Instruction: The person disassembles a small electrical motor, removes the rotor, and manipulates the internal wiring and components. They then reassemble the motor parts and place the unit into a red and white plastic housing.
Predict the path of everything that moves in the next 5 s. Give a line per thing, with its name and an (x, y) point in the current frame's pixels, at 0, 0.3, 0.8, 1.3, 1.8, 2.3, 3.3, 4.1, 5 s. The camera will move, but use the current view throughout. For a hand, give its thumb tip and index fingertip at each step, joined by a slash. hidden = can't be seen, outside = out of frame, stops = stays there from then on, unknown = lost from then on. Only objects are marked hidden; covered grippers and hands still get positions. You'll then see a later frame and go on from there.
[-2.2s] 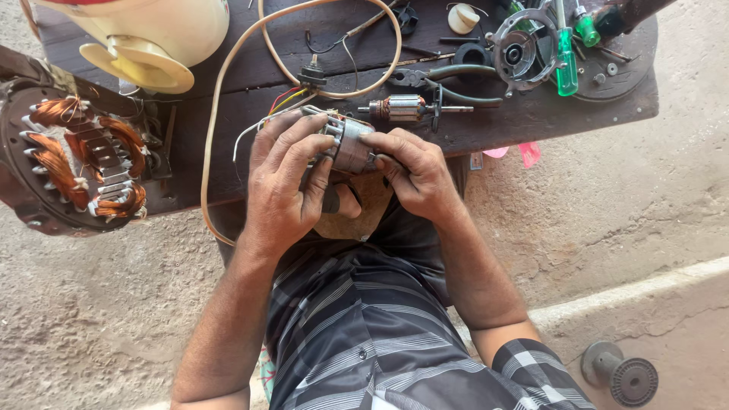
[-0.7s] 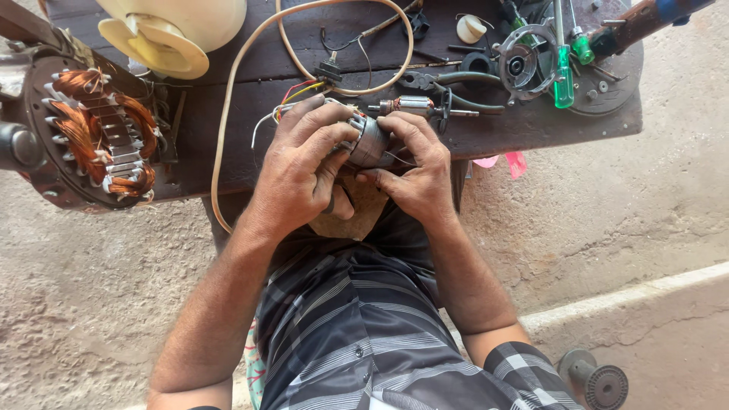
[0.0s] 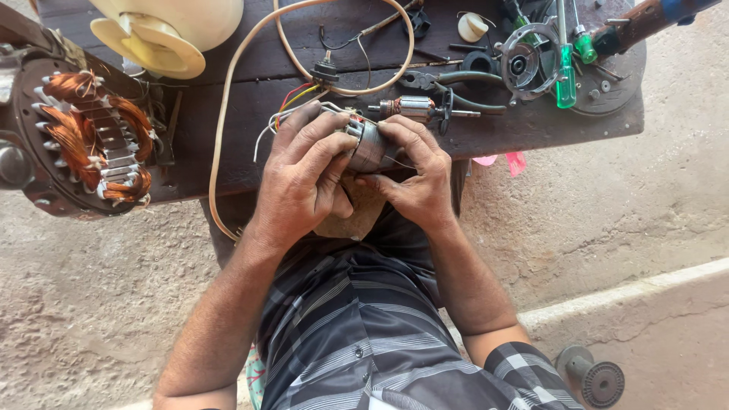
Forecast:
small metal electric motor with colored wires: (360, 145) (361, 146) (357, 138) (359, 141) (364, 145) (350, 145) (342, 146) (358, 146) (353, 126)
left hand: (352, 156)/(351, 140) (350, 154)/(352, 140) (371, 168)/(351, 139) (380, 163)/(350, 135) (383, 171)/(357, 135) (380, 172)/(347, 115) (376, 168)/(344, 107) (367, 192)/(329, 124) (348, 213)/(307, 150)
right hand: (359, 180)/(380, 125) (359, 181)/(381, 125) (368, 174)/(376, 121) (383, 181)/(389, 132) (386, 158)/(387, 150) (368, 144)/(366, 122) (366, 155)/(358, 129) (359, 191)/(390, 103) (349, 157)/(382, 109)

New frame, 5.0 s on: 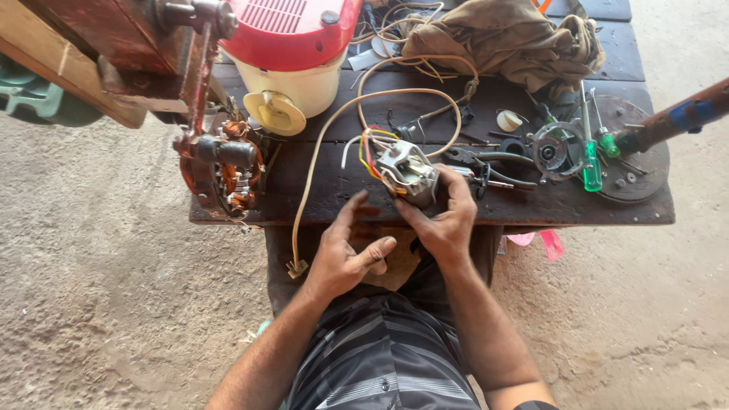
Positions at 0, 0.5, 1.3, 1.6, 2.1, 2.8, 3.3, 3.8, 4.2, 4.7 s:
small metal electric motor with colored wires: (408, 173) (373, 173) (374, 189) (369, 185) (366, 182) stops
left hand: (392, 244)/(365, 194) (402, 218)/(361, 164) (379, 223)/(368, 144) (372, 225)/(358, 139) (358, 218)/(351, 144) (346, 202)/(357, 129) (335, 203)/(316, 154) (332, 201)/(313, 156) (334, 203)/(318, 158) (336, 202)/(320, 159)
right hand: (398, 201)/(427, 168) (365, 206)/(398, 182) (405, 221)/(423, 203) (396, 222)/(432, 175) (399, 213)/(418, 182) (396, 224)/(394, 207) (449, 109)/(448, 97) (419, 61)/(416, 51) (389, 36)/(390, 32) (390, 47)/(379, 34)

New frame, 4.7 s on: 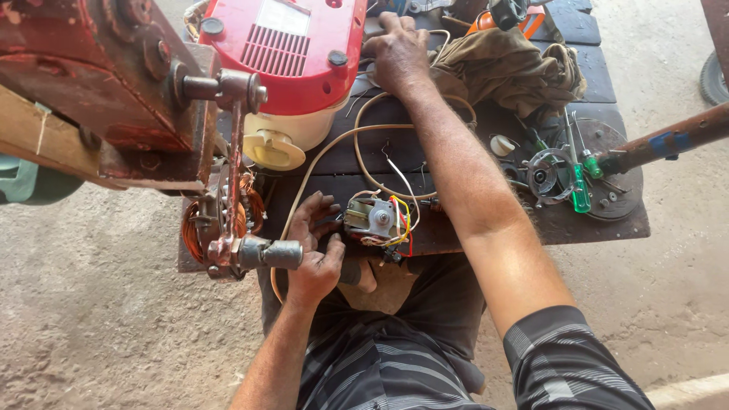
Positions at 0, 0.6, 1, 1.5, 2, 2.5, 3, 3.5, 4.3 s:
short white wire piece: hidden hidden hidden hidden hidden (442, 234) (442, 239) (385, 307) (423, 249)
left hand: (336, 239)/(318, 196) (333, 239)/(320, 197) (333, 241)/(321, 198) (335, 242)/(327, 200) (334, 243)/(319, 202) (368, 247)/(352, 206) (376, 235)/(354, 190) (378, 234)/(336, 193) (370, 243)/(360, 210)
right hand: (377, 66)/(365, 53) (380, 64)/(369, 57) (358, 95)/(354, 86) (351, 97)/(353, 83) unknown

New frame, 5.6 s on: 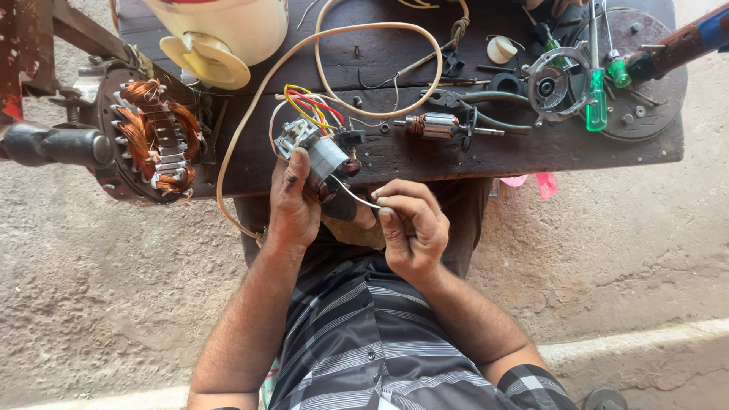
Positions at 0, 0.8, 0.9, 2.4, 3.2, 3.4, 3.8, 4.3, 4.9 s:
small metal electric motor with colored wires: (314, 154) (327, 159) (329, 158) (345, 165) (331, 155) (339, 157) (343, 162) (345, 159) (338, 158)
short white wire piece: (355, 197) (377, 185) (382, 169) (370, 139) (329, 150) (326, 138) (325, 148) hidden hidden
left hand: (295, 154)/(307, 131) (307, 163)/(312, 124) (314, 166)/(315, 125) (330, 177)/(331, 140) (313, 170)/(320, 139) (318, 175)/(324, 138) (324, 179)/(328, 137) (330, 181)/(327, 135) (321, 177)/(323, 134)
right hand: (381, 211)/(383, 204) (398, 189)/(403, 181) (404, 172)/(406, 159) (407, 129)/(413, 117) (332, 151)/(328, 135) (334, 140)/(333, 126) (329, 137)/(335, 121) (335, 138)/(344, 124) (354, 162)/(324, 142)

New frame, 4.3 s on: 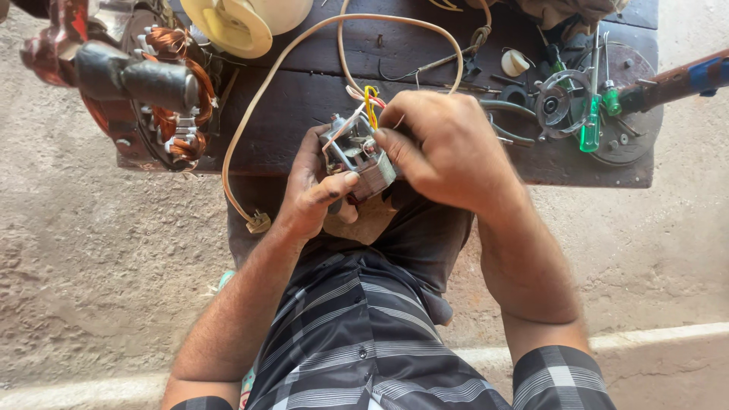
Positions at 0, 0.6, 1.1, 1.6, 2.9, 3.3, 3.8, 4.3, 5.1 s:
small metal electric motor with colored wires: (359, 157) (352, 155) (349, 148) (340, 146) (330, 160) (337, 167) (343, 163) (333, 166) (340, 175)
short white wire piece: hidden hidden (393, 181) (348, 159) (338, 188) (347, 192) (357, 184) (353, 192) (355, 201)
left hand: (349, 178)/(342, 129) (341, 173)/(338, 129) (338, 173)/(337, 130) (337, 175)/(324, 125) (322, 180)/(311, 129) (332, 183)/(326, 132) (335, 169)/(331, 135) (333, 182)/(312, 130) (336, 193)/(323, 131)
right hand: (374, 136)/(383, 123) (386, 162)/(364, 139) (378, 173)/(365, 152) (358, 182)/(365, 171) (342, 200)/(345, 186) (380, 210)/(362, 193) (383, 191)/(373, 181) (368, 199)/(373, 183) (369, 212)/(379, 203)

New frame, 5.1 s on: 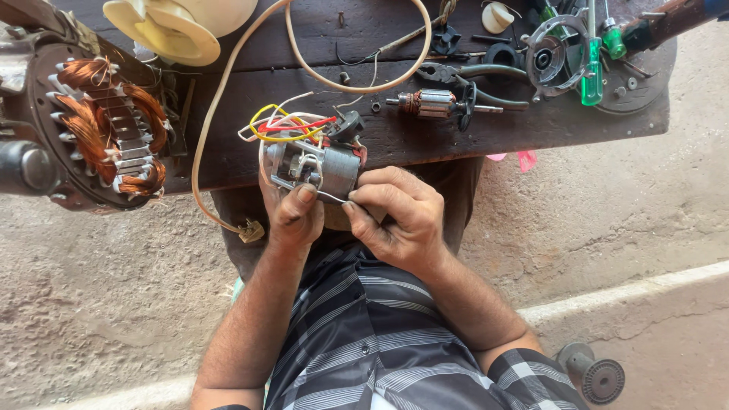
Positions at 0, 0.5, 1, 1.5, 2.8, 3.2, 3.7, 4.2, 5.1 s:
small metal electric motor with colored wires: (313, 169) (314, 174) (314, 175) (314, 181) (328, 219) (328, 217) (284, 172) (302, 134) (287, 124)
short white wire piece: (329, 196) (335, 209) (338, 210) (347, 210) (359, 248) (357, 247) (329, 190) hidden hidden
left hand: (308, 189)/(292, 122) (295, 210)/(285, 128) (300, 212)/(278, 130) (329, 217)/(267, 144) (358, 259)/(300, 185) (354, 261)/(299, 185) (326, 201)/(253, 151) (332, 157)/(281, 109) (332, 202)/(285, 184)
right hand: (346, 204)/(354, 195) (345, 222)/(363, 195) (346, 217)/(361, 195) (344, 220)/(366, 187) (371, 239)/(378, 225) (369, 239)/(380, 228) (362, 192)/(363, 174) (389, 136)/(402, 114) (425, 133)/(450, 84)

